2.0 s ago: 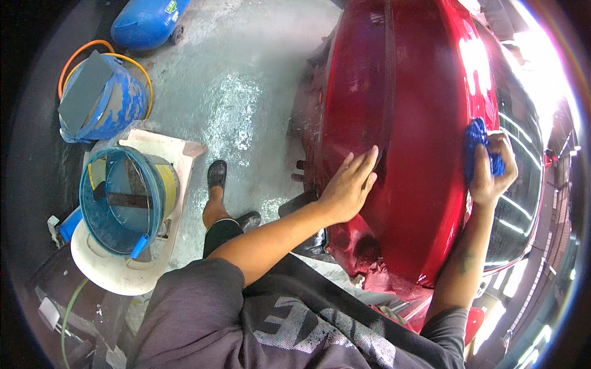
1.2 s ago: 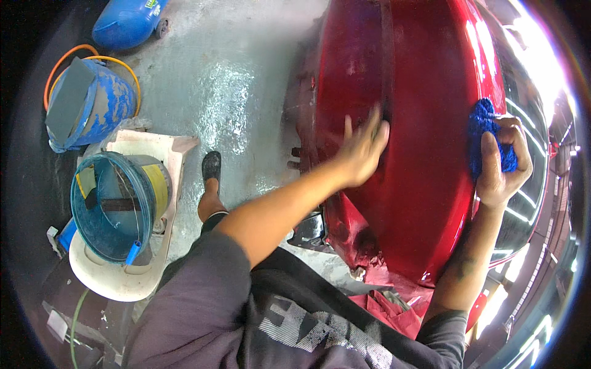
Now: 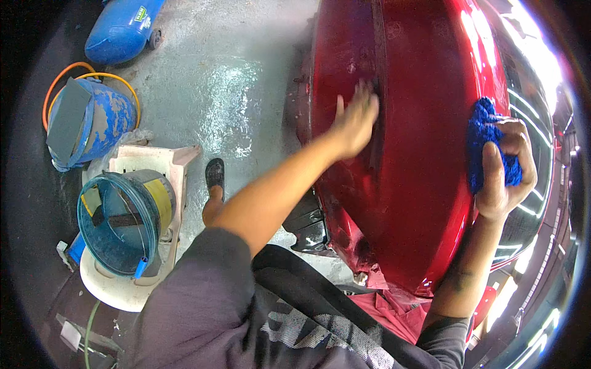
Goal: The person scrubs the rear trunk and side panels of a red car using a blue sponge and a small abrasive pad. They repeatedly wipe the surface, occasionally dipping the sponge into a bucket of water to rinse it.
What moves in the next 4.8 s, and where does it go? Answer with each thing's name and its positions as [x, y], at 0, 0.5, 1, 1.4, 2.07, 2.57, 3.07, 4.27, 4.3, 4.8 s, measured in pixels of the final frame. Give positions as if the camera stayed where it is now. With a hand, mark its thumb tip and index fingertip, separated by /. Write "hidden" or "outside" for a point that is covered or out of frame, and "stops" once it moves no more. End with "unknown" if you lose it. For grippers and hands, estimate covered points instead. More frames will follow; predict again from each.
small dark abrasive pad: [370, 94] [341, 153] [358, 171] [359, 159] [337, 142] [341, 145] [339, 107] [352, 110] [354, 109] [329, 139]
left hand: [374, 102]/[368, 86] [344, 172]/[345, 148] [362, 187]/[360, 160] [364, 186]/[357, 154] [356, 169]/[344, 138] [355, 159]/[342, 134] [352, 136]/[345, 108] [339, 163]/[354, 122] [343, 158]/[357, 118] [343, 146]/[326, 130]
right hand: [487, 146]/[495, 152] [486, 135]/[494, 142] [491, 133]/[492, 140] [493, 129]/[491, 134] [495, 131]/[494, 137] [491, 131]/[492, 140] [477, 129]/[484, 130] [480, 143]/[490, 160] [479, 143]/[490, 160] [480, 131]/[487, 138]

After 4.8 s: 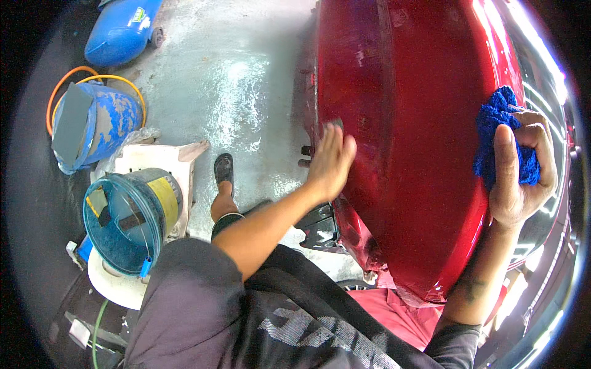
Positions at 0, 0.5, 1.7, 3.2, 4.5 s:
blue cloth sponge: [503, 140] [504, 133] [504, 74] [498, 57] [499, 40]
small dark abrasive pad: [333, 130] [317, 83] [321, 126] [325, 65] [318, 136]
left hand: [349, 138]/[331, 121] [335, 103]/[322, 83] [335, 146]/[318, 118] [338, 80]/[320, 56] [332, 154]/[316, 124]
right hand: [502, 121]/[509, 130] [508, 117]/[514, 137] [507, 71]/[516, 59] [496, 48]/[502, 32] [492, 35]/[490, 20]

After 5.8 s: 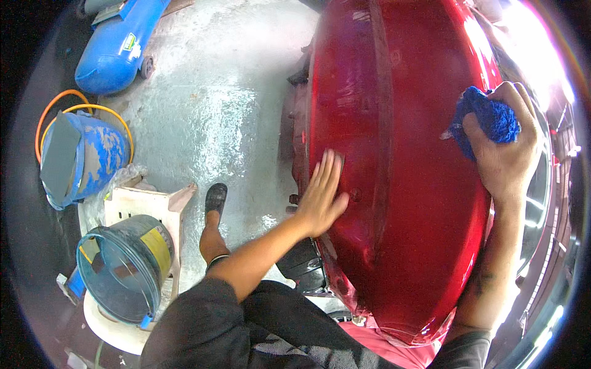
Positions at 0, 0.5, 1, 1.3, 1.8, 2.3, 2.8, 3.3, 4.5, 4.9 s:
blue cloth sponge: [482, 120] [476, 115] [453, 103] [450, 93] [459, 101] [465, 109] [467, 105] [469, 96] [456, 23] [454, 18]
small dark abrasive pad: [335, 161] [342, 108] [349, 116] [356, 132] [367, 162] [335, 190] [324, 165] [319, 90] [353, 93] [363, 81]
left hand: [349, 189]/[336, 151] [355, 138]/[340, 106] [368, 142]/[347, 114] [379, 163]/[363, 124] [374, 195]/[361, 154] [340, 203]/[333, 168] [330, 184]/[319, 157] [334, 101]/[319, 87] [370, 106]/[352, 80] [381, 90]/[363, 72]
right hand: [475, 117]/[491, 101] [466, 115]/[475, 90] [462, 102]/[457, 79] [462, 102]/[465, 82] [456, 104]/[467, 85] [459, 109]/[468, 92] [458, 102]/[467, 82] [465, 89]/[477, 72] [440, 10]/[449, 5] [434, 4]/[448, 3]

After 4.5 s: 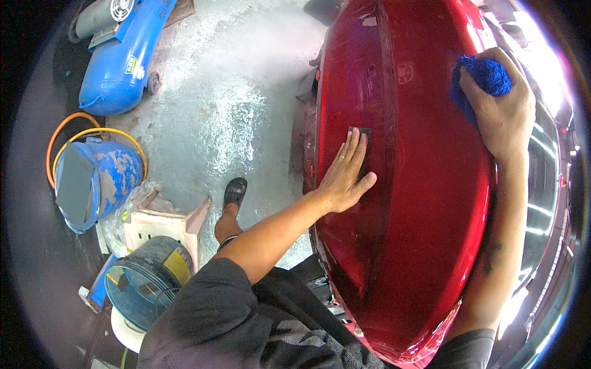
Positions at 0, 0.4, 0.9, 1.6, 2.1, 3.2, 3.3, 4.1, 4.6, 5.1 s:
blue cloth sponge: [479, 83] [478, 79] [476, 75] [477, 73] [479, 79] [471, 69] [470, 60] [476, 76] [472, 70] [474, 68]
small dark abrasive pad: [360, 138] [371, 128] [372, 124] [374, 119] [351, 216] [368, 210] [352, 157] [329, 133] [339, 92] [352, 99]
left hand: [375, 157]/[360, 121] [388, 144]/[371, 113] unknown
right hand: [463, 66]/[475, 55] [458, 60]/[474, 53] [450, 54]/[470, 52] [455, 57]/[477, 52] [454, 60]/[476, 55] [464, 75]/[479, 34] [463, 63]/[474, 31] [469, 87]/[474, 62] [470, 80]/[473, 56] [467, 71]/[469, 49]

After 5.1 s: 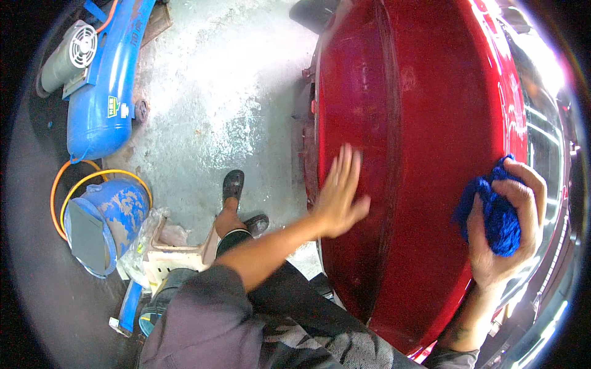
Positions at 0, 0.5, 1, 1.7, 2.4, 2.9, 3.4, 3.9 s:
blue cloth sponge: [492, 208] [488, 203] [491, 73] [491, 51] [480, 40] [478, 43] [474, 31] [476, 33]
small dark abrasive pad: [353, 158] [347, 130] [339, 87] [347, 78] [356, 69] [373, 97] [370, 77] [375, 178]
left hand: [368, 178]/[352, 137] [369, 165]/[348, 123] [359, 117]/[339, 85] [350, 115]/[330, 90] [379, 94]/[356, 59] [397, 135]/[371, 92] [398, 112]/[369, 73] [395, 234]/[378, 167]
right hand: [484, 203]/[498, 185] [482, 201]/[498, 181] [486, 68]/[494, 50] [500, 54]/[485, 32] [473, 24]/[480, 14] [471, 23]/[479, 17] [458, 14]/[467, 6] [462, 17]/[470, 13]

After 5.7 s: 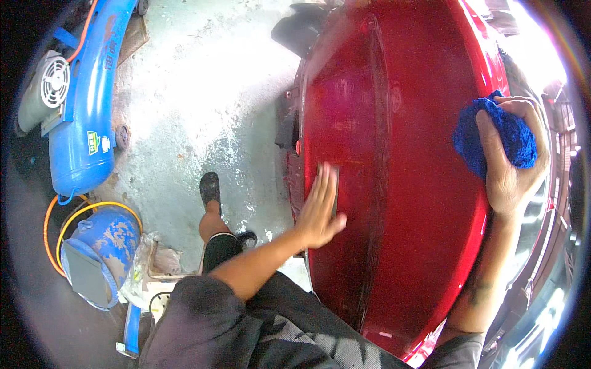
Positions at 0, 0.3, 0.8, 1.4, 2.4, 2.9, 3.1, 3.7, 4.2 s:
blue cloth sponge: [492, 136] [494, 132] [496, 131] [496, 126] [492, 129] [493, 123] [496, 118] [492, 124] [491, 124]
small dark abrasive pad: [331, 180] [318, 146] [314, 191] hidden [328, 154] [316, 197] [322, 189] [345, 159] [363, 90]
left hand: [347, 212]/[331, 169] [336, 166]/[315, 134] [332, 204]/[317, 170] [355, 130]/[329, 96] [345, 179]/[325, 143] [336, 214]/[319, 178] [335, 136]/[314, 108] [365, 186]/[349, 139] [372, 121]/[361, 86]
right hand: [485, 115]/[496, 111] [483, 110]/[494, 107] [486, 110]/[496, 99] [484, 102]/[494, 96] [478, 105]/[489, 101] [479, 103]/[484, 95] [478, 101]/[483, 92] [475, 104]/[481, 96] [479, 106]/[490, 100]

